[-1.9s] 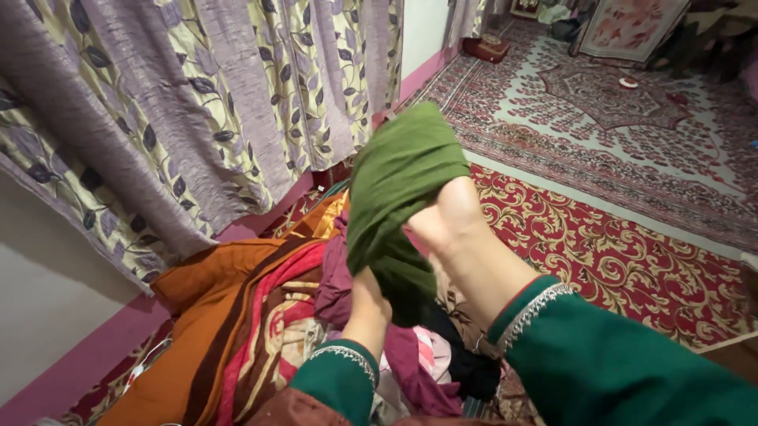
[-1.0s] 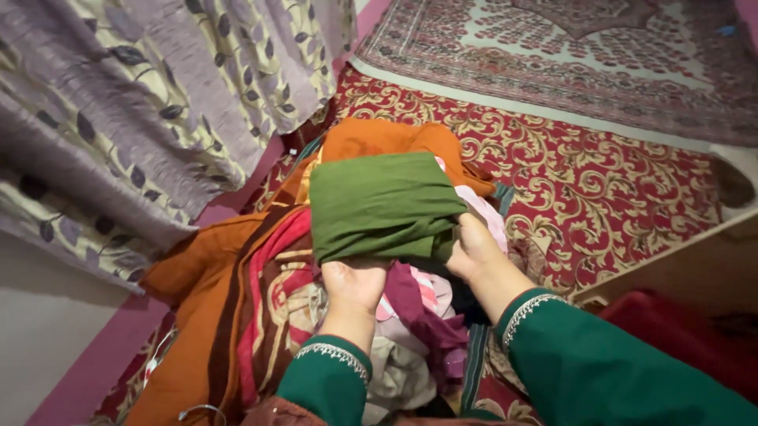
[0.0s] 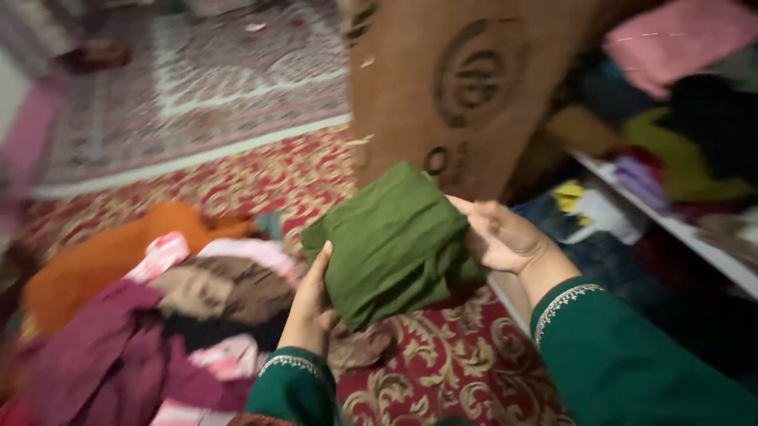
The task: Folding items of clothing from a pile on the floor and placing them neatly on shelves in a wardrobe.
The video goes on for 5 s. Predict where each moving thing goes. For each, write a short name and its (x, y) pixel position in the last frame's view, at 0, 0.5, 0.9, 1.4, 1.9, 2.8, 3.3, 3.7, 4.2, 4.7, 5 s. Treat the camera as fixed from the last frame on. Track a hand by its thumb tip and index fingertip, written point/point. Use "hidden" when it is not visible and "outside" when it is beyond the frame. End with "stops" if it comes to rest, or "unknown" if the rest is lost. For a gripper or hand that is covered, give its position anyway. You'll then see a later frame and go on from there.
olive green garment: (391, 246) (532, 186) (571, 129) (622, 65) (701, 10) (734, 31) (723, 33) (736, 18) (736, 18) hidden hidden
left hand: (326, 245)/(353, 240) (467, 159)/(490, 179) (507, 107)/(530, 133) (552, 58)/(574, 81) (646, 22)/(650, 36) (675, 43)/(670, 39) (665, 41)/(645, 40) (626, 46)/(601, 58) (523, 108)/(523, 125) (403, 201)/(404, 210) (356, 303)/(361, 303)
right hand: (477, 206)/(420, 198) (575, 173)/(567, 159) (625, 114)/(619, 106) (689, 43)/(680, 33) outside (676, 57)/(668, 55) (670, 43)/(683, 34) (637, 49)/(644, 42) (553, 107)/(557, 101) (466, 179)/(462, 179) (409, 251)/(403, 244)

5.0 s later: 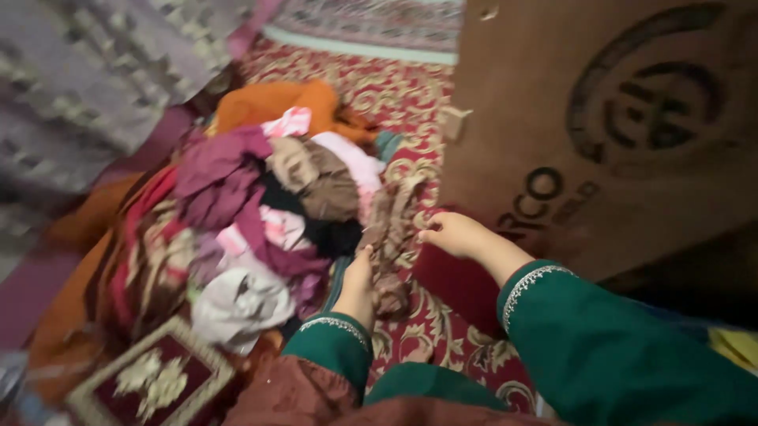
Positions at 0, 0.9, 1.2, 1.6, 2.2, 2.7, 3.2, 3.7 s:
left hand: (370, 245)/(377, 248) (235, 325)/(250, 324) (188, 309)/(203, 308) (160, 307)/(180, 306) (136, 275)/(149, 273) (150, 263)/(162, 265) (194, 283)/(206, 284) (212, 298)/(223, 297)
right hand: (423, 236)/(431, 227) (276, 269)/(279, 267) (238, 256)/(244, 254) (216, 253)/(221, 255) (213, 222)/(215, 227) (217, 235)/(220, 240) (250, 272)/(253, 276) (263, 281)/(261, 283)

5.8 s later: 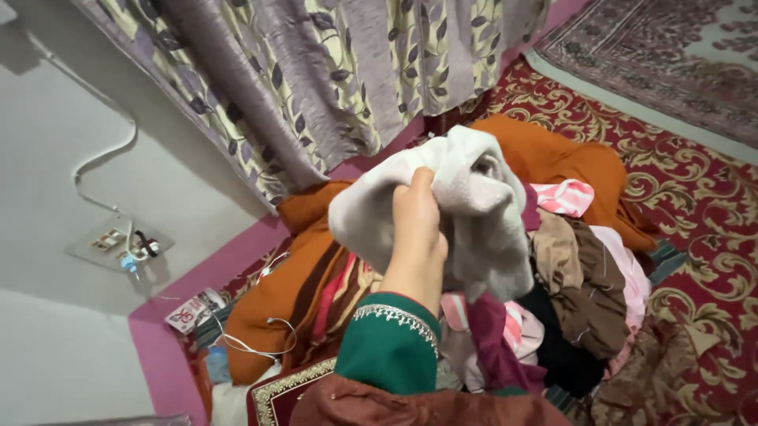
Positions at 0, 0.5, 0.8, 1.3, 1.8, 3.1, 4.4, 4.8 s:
pale lilac-grey sweater: (456, 207) (445, 207) (430, 216) (421, 246) (425, 248) (391, 310) (463, 257) (475, 229)
left hand: (426, 171)/(440, 174) (411, 166)/(424, 164) (400, 177)/(415, 171) (380, 218)/(399, 210) (351, 297)/(351, 297) (350, 281)/(362, 265) (347, 241)/(358, 235) (354, 225)/(364, 222)

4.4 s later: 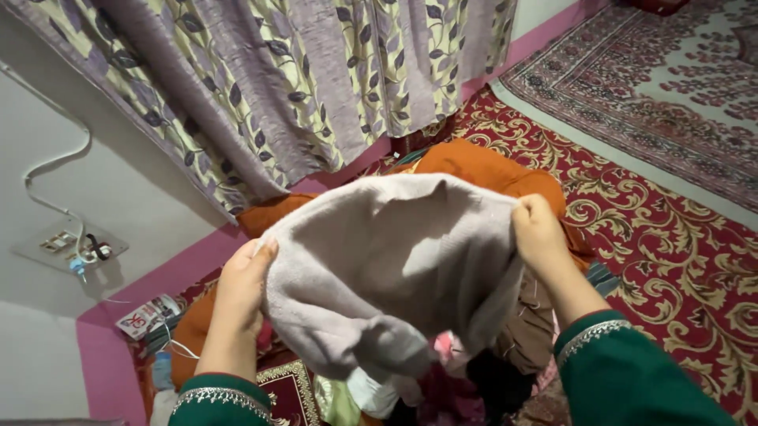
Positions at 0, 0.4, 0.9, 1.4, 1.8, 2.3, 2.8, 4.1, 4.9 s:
pale lilac-grey sweater: (391, 266) (399, 239) (402, 271) (394, 259) (385, 298) (385, 315) (378, 332) (225, 222) (244, 228)
left hand: (271, 243)/(285, 239) (278, 228)/(291, 226) (323, 265)/(318, 256) (302, 242)/(313, 247) (364, 261)/(381, 260) (363, 254)/(380, 247) (345, 249)/(367, 250) (180, 177)/(208, 177) (196, 200)/(194, 189)
right hand: (517, 206)/(515, 211) (524, 177)/(522, 183) (472, 222)/(464, 208) (465, 202)/(470, 190) (384, 232)/(388, 233) (388, 243)/(388, 229) (363, 278)/(347, 260) (259, 189)/(267, 184) (287, 190)/(290, 182)

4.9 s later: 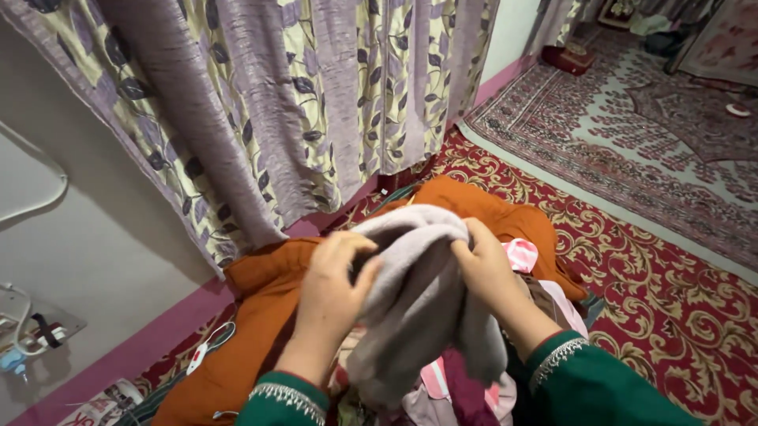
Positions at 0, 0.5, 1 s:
pale lilac-grey sweater: (420, 290) (453, 268) (482, 267)
left hand: (380, 261)/(368, 248) (379, 303)/(392, 274) (420, 247)/(413, 236)
right hand: (452, 242)/(448, 232) (513, 213)/(499, 209) (568, 210)/(565, 201)

